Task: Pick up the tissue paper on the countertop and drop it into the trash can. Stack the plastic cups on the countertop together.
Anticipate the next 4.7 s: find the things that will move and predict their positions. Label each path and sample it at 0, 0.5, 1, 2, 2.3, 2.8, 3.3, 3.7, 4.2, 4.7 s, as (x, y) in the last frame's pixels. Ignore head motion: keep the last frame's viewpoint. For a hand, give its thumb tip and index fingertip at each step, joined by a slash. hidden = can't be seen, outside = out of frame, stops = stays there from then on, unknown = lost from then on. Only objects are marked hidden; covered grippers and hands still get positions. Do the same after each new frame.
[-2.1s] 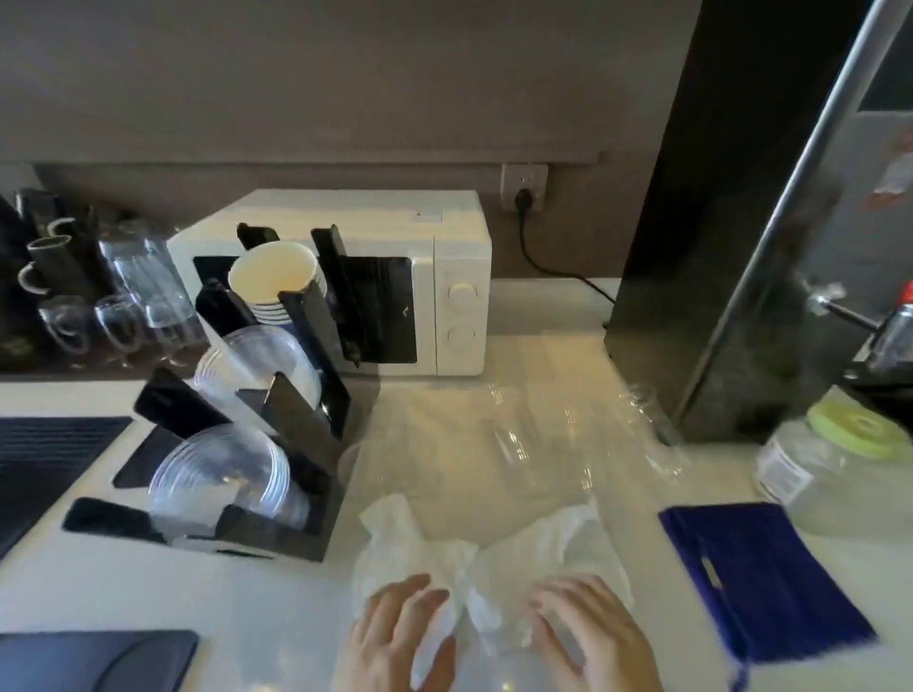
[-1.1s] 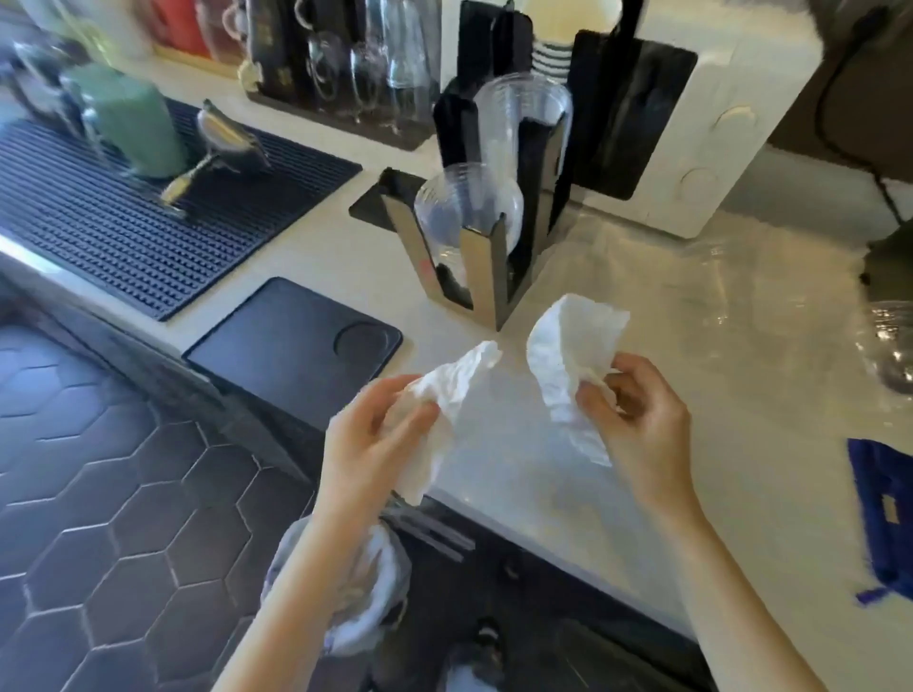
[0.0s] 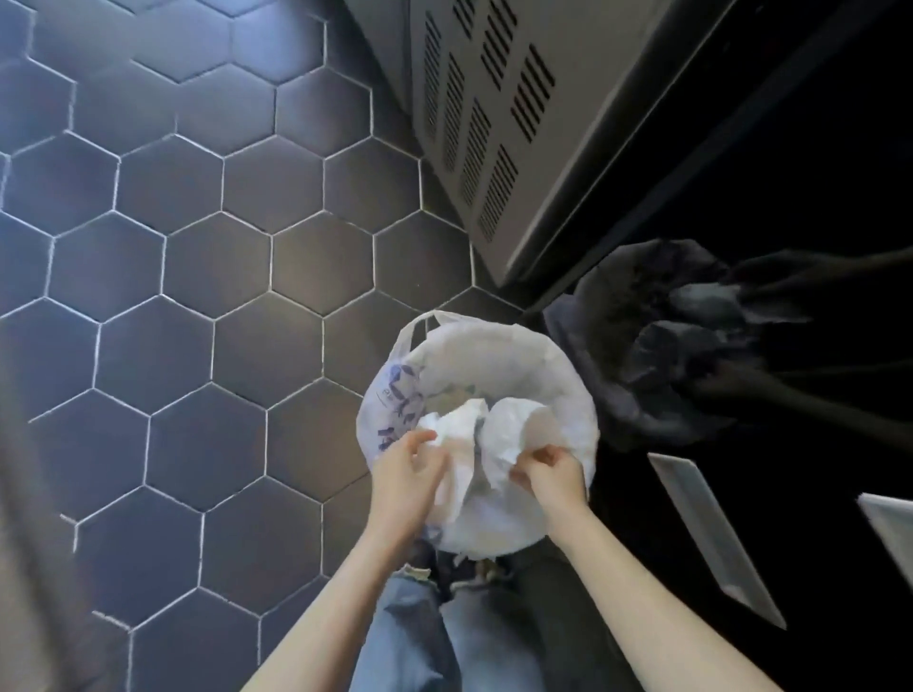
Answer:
crumpled white tissue: (452, 451) (459, 416) (536, 510) hidden hidden hidden hidden hidden hidden hidden
wide white tissue: (516, 437) (494, 416) (614, 488) hidden hidden hidden hidden hidden hidden hidden
left hand: (443, 447)/(438, 431) (469, 431)/(448, 414) (563, 384)/(546, 433) unknown
right hand: (513, 463)/(513, 464) (491, 438)/(486, 442) (629, 394)/(607, 396) unknown

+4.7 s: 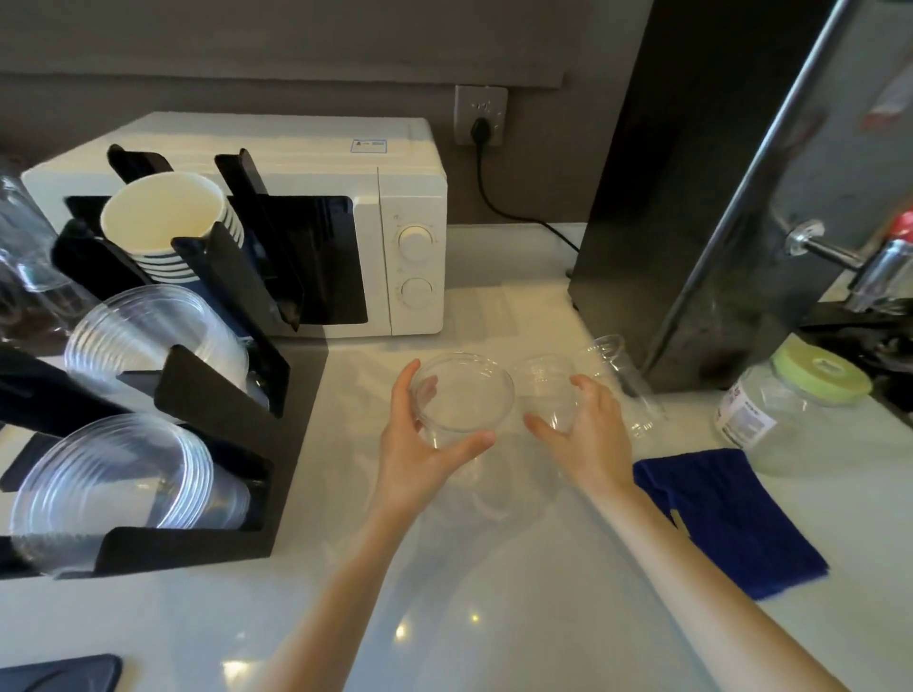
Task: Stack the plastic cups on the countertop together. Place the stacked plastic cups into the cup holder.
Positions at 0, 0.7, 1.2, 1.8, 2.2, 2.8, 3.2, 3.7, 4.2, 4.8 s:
clear plastic cup: (462, 414) (473, 418) (476, 415) (475, 411) (476, 410) (478, 409) (453, 392) (217, 310) outside (74, 479)
clear plastic cup: (462, 407) (473, 410) (476, 409) (476, 405) (476, 404) (478, 404) (452, 387) (196, 295) outside (66, 478)
clear plastic cup: (553, 399) (491, 346) (477, 403) (478, 399) (477, 398) (478, 398) (452, 381) (171, 280) outside (59, 476)
clear plastic cup: (622, 382) (622, 382) (622, 382) (591, 373) (542, 283) (478, 393) (452, 375) (162, 266) outside (54, 473)
left hand: (499, 443)/(426, 358) (508, 439)/(437, 359) (507, 436)/(438, 362) (508, 438)/(437, 358) (505, 440)/(436, 359) (510, 435)/(442, 358) (491, 417)/(404, 327) (135, 352)/(4, 111) outside (68, 575)/outside
right hand: (528, 415)/(572, 378) (480, 386)/(550, 290) (520, 406)/(518, 360) (569, 389)/(611, 345) (544, 303)/(629, 229) (509, 423)/(516, 367) (518, 353)/(499, 342) (260, 100)/(205, 104) outside (76, 438)/(120, 401)

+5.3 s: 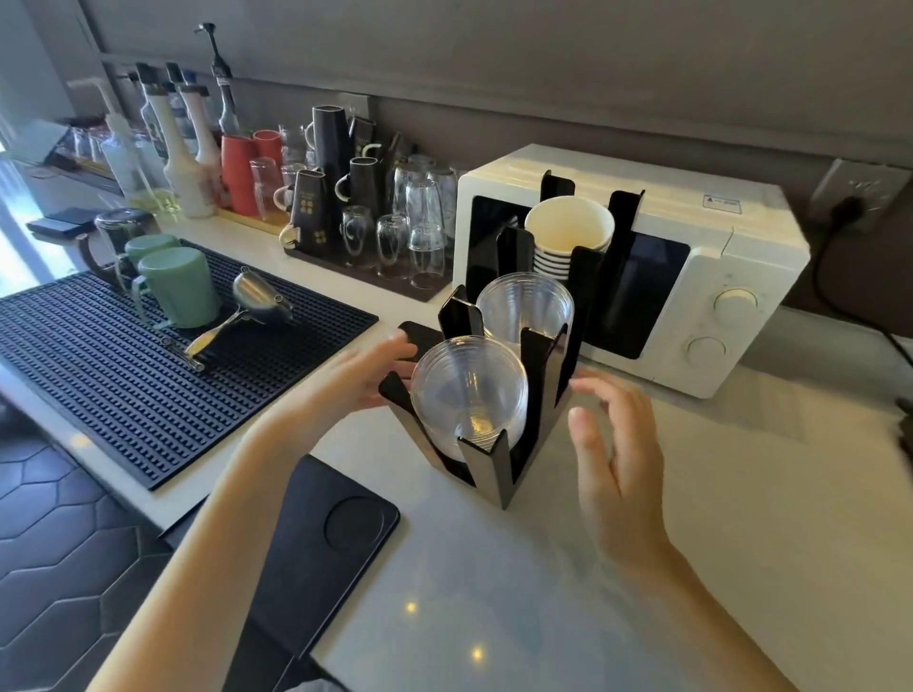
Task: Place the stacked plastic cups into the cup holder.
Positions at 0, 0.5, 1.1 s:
left hand: (419, 345)/(429, 351) (427, 367)/(443, 395) (419, 375)/(438, 382)
right hand: (576, 408)/(556, 381) (547, 418)/(508, 398) (536, 423)/(507, 402)

